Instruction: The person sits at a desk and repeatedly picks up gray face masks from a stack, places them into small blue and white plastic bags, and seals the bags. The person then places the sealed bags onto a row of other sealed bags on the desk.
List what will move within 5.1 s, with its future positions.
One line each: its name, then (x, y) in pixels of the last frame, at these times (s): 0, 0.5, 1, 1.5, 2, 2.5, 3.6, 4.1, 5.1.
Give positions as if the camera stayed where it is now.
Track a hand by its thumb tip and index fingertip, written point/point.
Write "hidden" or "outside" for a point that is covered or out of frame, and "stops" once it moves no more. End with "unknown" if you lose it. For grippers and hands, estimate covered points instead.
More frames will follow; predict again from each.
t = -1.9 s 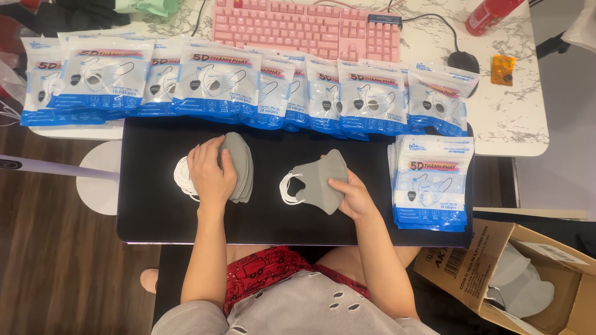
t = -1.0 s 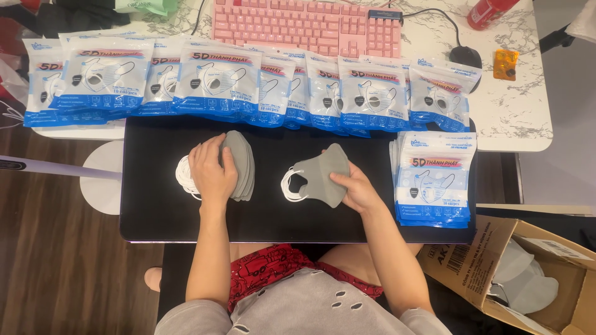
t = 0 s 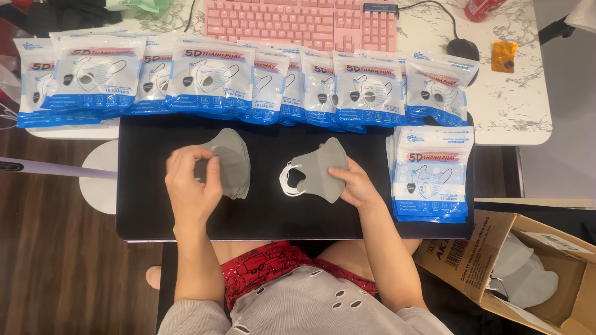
gray face mask: (223, 160) (322, 170) (327, 171) (322, 171) (321, 172) (320, 172) (321, 171) hidden hidden
gray face mask: hidden (222, 163) (222, 163) (222, 163) (222, 163) (227, 159) (227, 160) (322, 171) (329, 172)
left hand: (213, 156)/(212, 159) (322, 157)/(322, 144) (321, 157)/(322, 146) (295, 154)/(292, 144) (221, 143)/(220, 135) (220, 143)/(217, 136) (204, 154)/(201, 160) (313, 161)/(312, 146) (321, 158)/(322, 149)

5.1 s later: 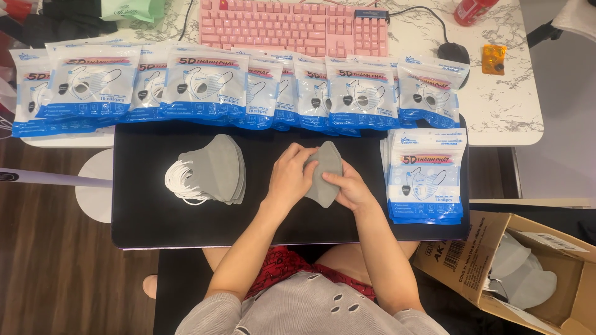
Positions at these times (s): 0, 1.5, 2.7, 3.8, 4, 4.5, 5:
gray face mask: (214, 167) (214, 167) (212, 163) (323, 174) (323, 174) (327, 175) (315, 170)
left hand: (315, 162)/(316, 153) (209, 149)/(210, 141) (187, 162)/(181, 167) (317, 160)/(316, 151) (317, 160)/(317, 151) (345, 154)/(332, 133) (395, 164)/(385, 169)

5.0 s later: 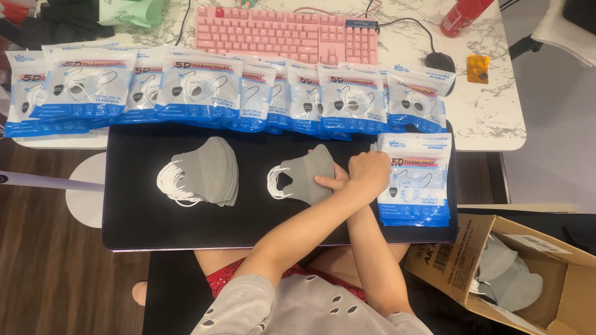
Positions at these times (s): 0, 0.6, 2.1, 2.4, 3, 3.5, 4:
bunch of gray face masks: (308, 175) hidden (311, 214) (318, 214) hidden hidden hidden
blue and white plastic mask bag: (415, 178) (298, 193) (282, 185) (286, 183) (302, 193) (295, 195) (297, 196)
left hand: (386, 169)/(377, 174) (304, 163)/(318, 153) (304, 218)/(307, 204) (302, 215)/(322, 191) (316, 234)/(326, 205) (312, 231)/(323, 209) (313, 234)/(326, 211)
right hand: (321, 178)/(317, 165) (314, 191)/(310, 181) (310, 223)/(308, 207) (308, 217)/(319, 207) (307, 209)/(311, 195) (301, 223)/(304, 194) (311, 215)/(316, 199)

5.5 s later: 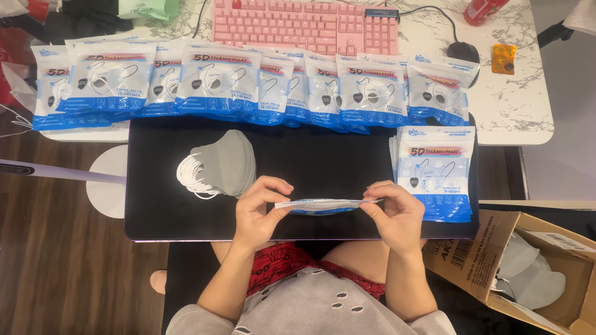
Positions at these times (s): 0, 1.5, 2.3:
blue and white plastic mask bag: (324, 205) (321, 213) (319, 216)
left hand: (293, 202)/(290, 203) (306, 207)/(308, 212) (317, 209)/(318, 215)
right hand: (358, 202)/(367, 193) (338, 201)/(340, 204) (327, 206)/(325, 211)

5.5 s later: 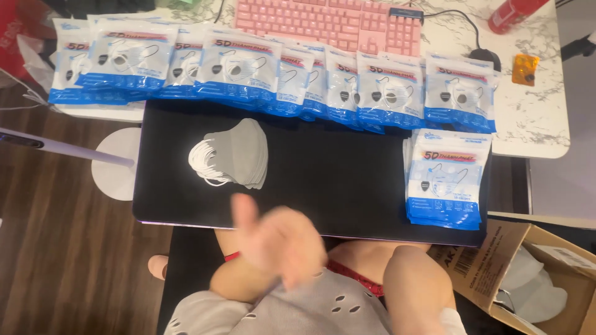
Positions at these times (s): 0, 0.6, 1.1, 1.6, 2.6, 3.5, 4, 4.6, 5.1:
gray face mask: (237, 152) (237, 152) (244, 153) (320, 174) (341, 179) (338, 176) (336, 178) (337, 177) (344, 181)
gray face mask: hidden hidden hidden (248, 153) (248, 153) (248, 153) (249, 153) (249, 153) (341, 177)
left hand: (235, 199)/(299, 248) (244, 146)/(237, 129) (238, 139)/(231, 130) (310, 163)/(313, 149) (240, 139)/(239, 129) (242, 138)/(237, 126) (240, 140)/(236, 134) (233, 144)/(234, 148) (338, 162)/(339, 155)

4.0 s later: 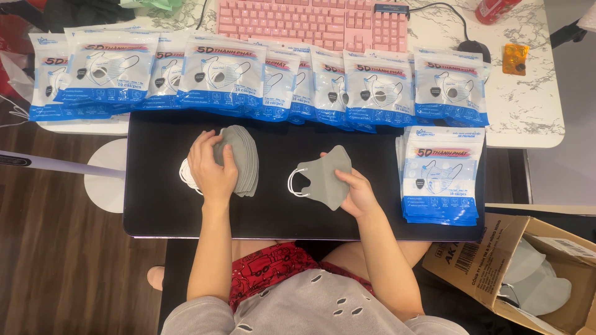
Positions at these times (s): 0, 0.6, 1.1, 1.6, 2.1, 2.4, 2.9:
gray face mask: (234, 158) (232, 159) (331, 176) (334, 177) (328, 177) stops
left hand: (226, 145)/(221, 139) (218, 150)/(219, 154) (328, 161)/(329, 153) (331, 160)/(327, 156) (293, 147)/(287, 143) (233, 140)/(228, 135) (230, 143)/(225, 133)
right hand: (334, 168)/(325, 160) (334, 167)/(325, 158) (350, 157)/(331, 155) (332, 173)/(330, 166) stops

